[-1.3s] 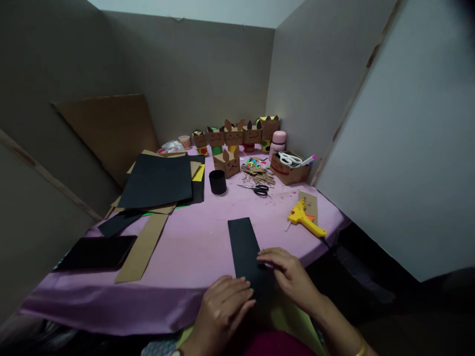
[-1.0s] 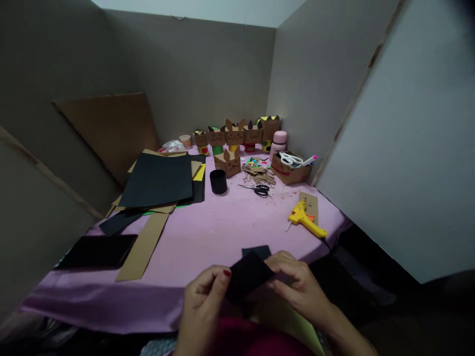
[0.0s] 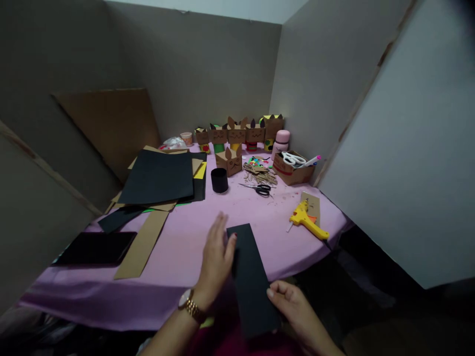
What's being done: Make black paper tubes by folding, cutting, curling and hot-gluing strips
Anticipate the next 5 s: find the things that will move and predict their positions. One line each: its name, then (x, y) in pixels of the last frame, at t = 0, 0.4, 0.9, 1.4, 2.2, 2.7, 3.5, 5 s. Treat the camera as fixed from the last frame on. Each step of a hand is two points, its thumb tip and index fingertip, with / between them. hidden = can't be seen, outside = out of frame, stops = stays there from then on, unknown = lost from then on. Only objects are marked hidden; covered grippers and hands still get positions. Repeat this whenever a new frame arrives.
black paper strip: (253, 280) (253, 291) (253, 288) (257, 288) (253, 261) (251, 258) (245, 245) (254, 267)
yellow hot glue gun: (306, 220) (306, 220) (303, 215) (319, 204) (263, 212) (258, 216) (253, 218) (265, 225)
left hand: (237, 236)/(232, 217) (263, 263)/(256, 236) (261, 260)/(254, 232) (265, 264)/(253, 236) (264, 258)/(258, 233) (249, 265)/(249, 233) (231, 259)/(245, 253) (249, 248)/(255, 232)
right hand: (267, 288)/(269, 302) (264, 319)/(266, 336) (303, 222)/(307, 210) (313, 215)/(310, 209) (270, 217)/(261, 219) (266, 223)/(257, 224) (256, 230)/(251, 232) (269, 234)/(263, 234)

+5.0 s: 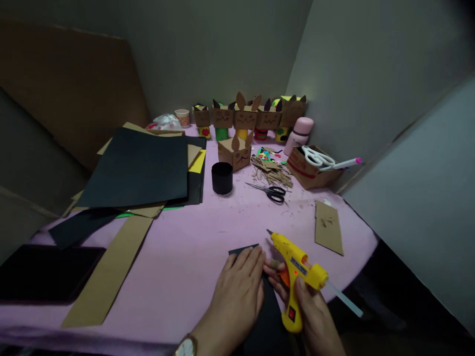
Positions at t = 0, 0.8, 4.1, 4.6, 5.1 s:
black paper strip: (267, 311) (259, 304) (254, 299) stops
yellow hot glue gun: (296, 269) (289, 271) hidden (270, 274) hidden
left hand: (259, 280)/(267, 255) (248, 291)/(248, 263) (250, 298)/(248, 273) (248, 297)/(248, 273) (246, 297)/(247, 273)

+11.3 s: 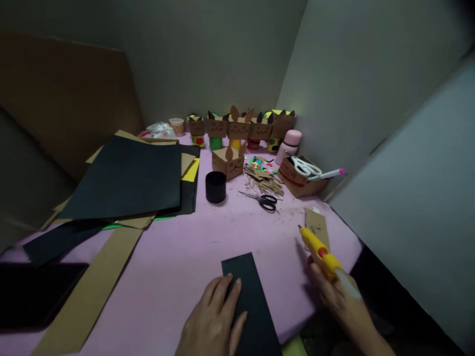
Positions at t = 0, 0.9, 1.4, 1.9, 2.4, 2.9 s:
black paper strip: (253, 305) (255, 310) (253, 319) outside outside outside
left hand: (236, 309)/(241, 283) (237, 308)/(242, 281) (234, 310)/(226, 271) (243, 331)/(247, 338) unknown
right hand: (311, 271)/(307, 265) (290, 296)/(280, 278) (264, 309)/(266, 315) outside outside unknown

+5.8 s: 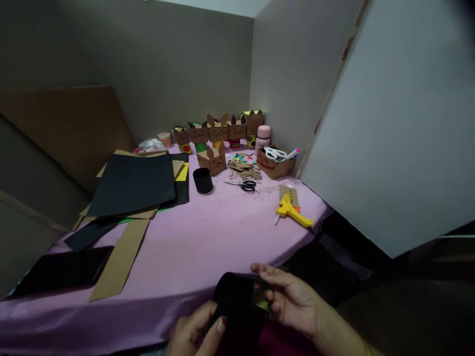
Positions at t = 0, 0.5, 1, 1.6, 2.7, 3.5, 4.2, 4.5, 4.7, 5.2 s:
black paper strip: (240, 305) (234, 310) (233, 313) (231, 303) (227, 297) (227, 297) (226, 298) (226, 297) stops
right hand: (260, 276)/(253, 268) (252, 302)/(249, 288) (244, 315)/(242, 317) (253, 278)/(257, 283) (242, 272)/(247, 284) (241, 274)/(247, 284) (241, 274)/(246, 285) (241, 274)/(246, 285) (241, 273)/(246, 284) (249, 263)/(243, 283)

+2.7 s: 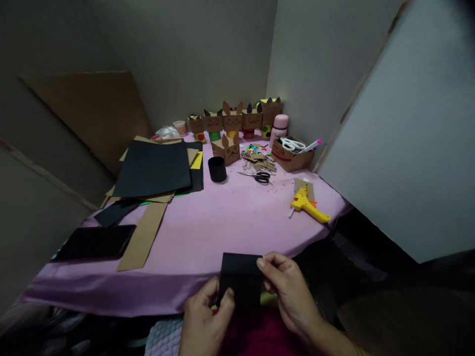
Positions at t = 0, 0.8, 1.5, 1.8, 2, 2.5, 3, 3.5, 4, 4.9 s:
black paper strip: (241, 280) (241, 281) (240, 281) (241, 280) (241, 278) (243, 278) (244, 271) stops
left hand: (233, 288)/(239, 287) (232, 288)/(239, 283) (232, 285)/(239, 276) (233, 279)/(240, 271) (233, 272)/(244, 272) (235, 266)/(242, 264) (237, 268)/(240, 261) (241, 272)/(243, 263) (234, 268)/(239, 259) (239, 274)/(228, 280)
right hand: (257, 258)/(260, 270) (256, 260)/(261, 270) (255, 261)/(259, 271) (255, 260)/(260, 272) (256, 260)/(260, 270) (264, 251)/(257, 269) (257, 266)/(260, 282) (262, 266)/(259, 282) (262, 272)/(257, 280) (263, 273)/(256, 282)

